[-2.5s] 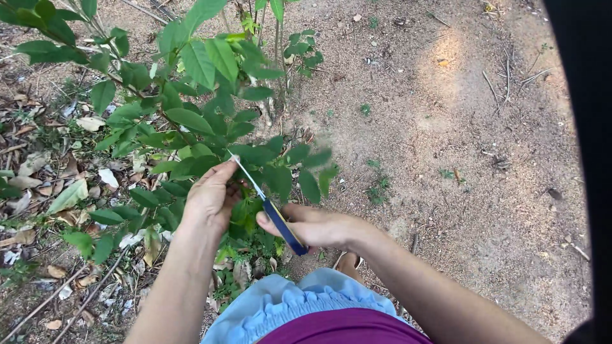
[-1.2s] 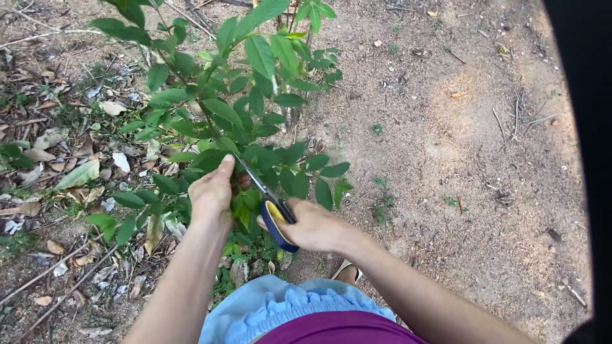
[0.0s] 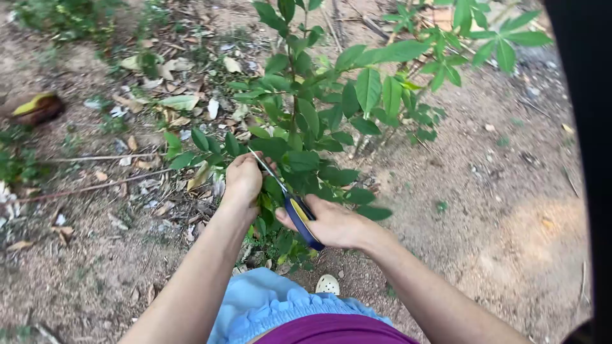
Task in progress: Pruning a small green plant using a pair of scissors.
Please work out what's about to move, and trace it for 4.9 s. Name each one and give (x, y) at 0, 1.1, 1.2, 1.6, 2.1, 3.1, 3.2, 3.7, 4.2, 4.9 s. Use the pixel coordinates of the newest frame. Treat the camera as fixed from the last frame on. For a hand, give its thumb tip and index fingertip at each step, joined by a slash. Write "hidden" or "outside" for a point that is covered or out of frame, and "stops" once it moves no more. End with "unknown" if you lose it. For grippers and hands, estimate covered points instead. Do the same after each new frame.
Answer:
scissors with navy and yellow handles: (291, 203) (324, 169) (310, 190) (334, 155) (326, 175) (306, 198) (307, 198) (311, 187) (324, 166) (339, 161)
left hand: (254, 157)/(260, 154) (257, 163)/(241, 156) (261, 165)/(246, 158) (264, 168)/(246, 158) (273, 168)/(250, 156) (273, 176)/(252, 153) (274, 176)/(254, 154) (268, 175)/(246, 154) (262, 177)/(241, 155) (262, 182)/(247, 158)
right hand: (279, 215)/(306, 216) (318, 182)/(319, 174) (304, 206)/(321, 202) (326, 166)/(336, 168) (318, 182)/(337, 197) (300, 217)/(324, 210) (300, 214)/(327, 211) (307, 203)/(328, 200) (317, 176)/(327, 187) (324, 169)/(337, 183)

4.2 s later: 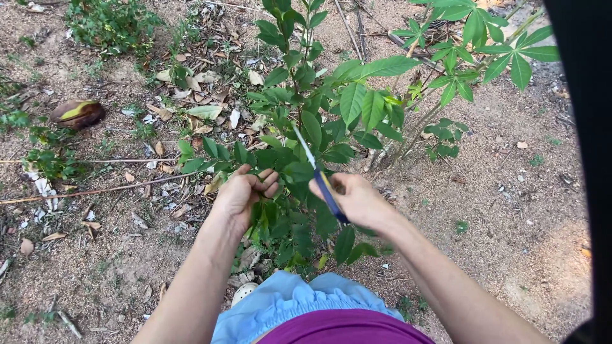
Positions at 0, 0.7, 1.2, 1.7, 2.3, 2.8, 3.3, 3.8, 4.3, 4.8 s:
scissors with navy and yellow handles: (320, 178) (334, 173) (310, 201) (297, 217) (300, 238) (322, 237) (339, 223) (321, 223) (330, 226) (321, 223)
left hand: (261, 185)/(246, 164) (262, 190)/(252, 167) (269, 192)/(263, 169) (266, 189)/(271, 180) (292, 194)/(299, 200) (298, 176)/(300, 179) (289, 195)/(291, 198) (297, 200)/(296, 204) (311, 208)/(312, 215) (310, 203)/(312, 209)
right hand: (311, 186)/(324, 199) (317, 180)/(334, 196) (297, 212)/(321, 226) (284, 228)/(312, 243) (284, 238)/(303, 268) (315, 231)/(311, 262) (329, 210)/(324, 237) (309, 214)/(312, 243) (321, 219)/(321, 245) (310, 216)/(311, 235)

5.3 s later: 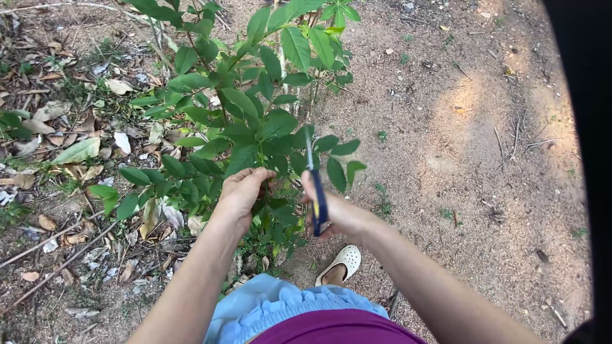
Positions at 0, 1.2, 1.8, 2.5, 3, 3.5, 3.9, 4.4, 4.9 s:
scissors with navy and yellow handles: (315, 182) (313, 203) (297, 196) (295, 194) (308, 187) (304, 188) (290, 201) (325, 179) (300, 186)
left hand: (267, 172)/(272, 174) (241, 145)/(230, 150) (217, 153)/(219, 156) (239, 153)/(235, 155) (248, 152)/(243, 154) (248, 157)/(240, 158) (253, 156)/(249, 158) (249, 157)/(246, 158) (242, 156)/(239, 158)
right hand: (306, 172)/(301, 208) (315, 200)/(298, 229) (290, 194)/(289, 222) (290, 196)/(290, 223) (299, 189)/(312, 223) (292, 192)/(300, 209) (282, 212)/(290, 215) (320, 176)/(312, 201) (287, 187)/(298, 205)

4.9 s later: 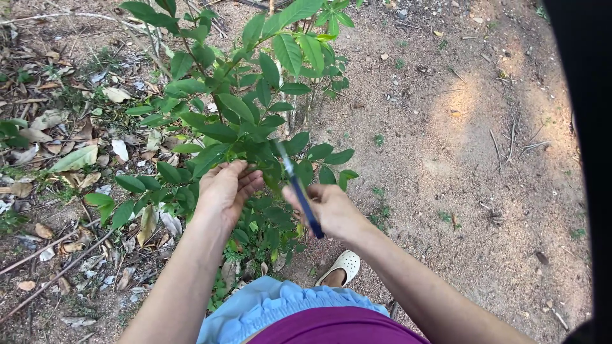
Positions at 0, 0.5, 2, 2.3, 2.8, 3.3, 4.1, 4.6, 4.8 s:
scissors with navy and yellow handles: (298, 189) (292, 193) (296, 206) (308, 195) (304, 205) (290, 206) (287, 195) (292, 196) (304, 193)
left hand: (240, 161)/(237, 163) (252, 157)/(255, 158) (263, 162)/(252, 159) (252, 165)/(239, 162) (269, 168)/(257, 165) (259, 156)/(256, 159) (260, 155)/(258, 158) (270, 155)/(269, 160) (265, 155)/(264, 161)
right hand: (285, 191)/(296, 208) (289, 188)/(285, 223) (284, 211)/(293, 236) (297, 203)/(299, 219) (296, 205)/(300, 232) (283, 208)/(280, 234) (279, 192)/(282, 223) (284, 195)/(282, 224) (294, 186)/(298, 217)

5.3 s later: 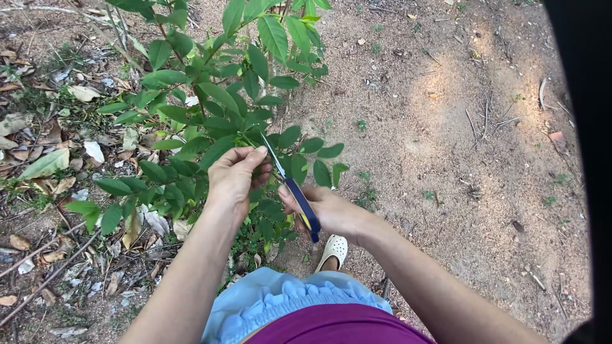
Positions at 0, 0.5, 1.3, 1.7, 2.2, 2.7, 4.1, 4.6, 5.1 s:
scissors with navy and yellow handles: (292, 187) (286, 185) (299, 168) (321, 139) (301, 152) (307, 145) (300, 154) (308, 164) (289, 155)
left hand: (262, 150)/(258, 152) (240, 159)/(242, 154) (248, 135)/(218, 115) (248, 109)/(242, 118) (255, 163)/(239, 156) (215, 166)/(192, 163) (236, 143)/(215, 150) (238, 170)/(233, 167) (226, 157)/(227, 158)
right hand: (282, 191)/(288, 214) (278, 198)/(287, 210) (300, 170)/(305, 199) (326, 130)/(329, 171) (298, 145)/(315, 176) (305, 126)/(316, 175) (295, 148)/(308, 174) (305, 164)/(323, 183) (286, 140)/(294, 181)

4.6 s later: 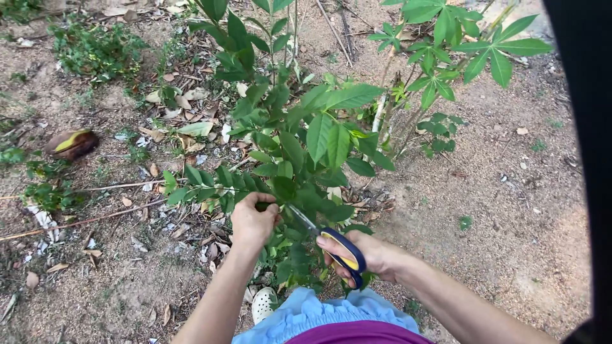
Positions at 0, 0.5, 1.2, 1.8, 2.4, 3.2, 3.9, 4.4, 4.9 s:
scissors with navy and yellow handles: (326, 240) (307, 222) (325, 218) (375, 222) (384, 188) (383, 196) (392, 171) (369, 180) (371, 189)
left hand: (274, 206)/(273, 201) (269, 191)/(272, 192) (298, 172)/(285, 163) (318, 192)/(299, 178) (328, 185)/(324, 178) (323, 160)/(315, 146) (327, 189)/(320, 189) (331, 174)/(330, 172) (326, 169)/(327, 170)
right hand: (319, 239)/(333, 266) (306, 209)/(301, 247) (319, 200)/(313, 235) (387, 204)/(356, 241) (376, 179)/(371, 201) (379, 189)/(372, 223) (382, 162)/(379, 189) (362, 177)/(368, 204) (363, 185)/(365, 211)

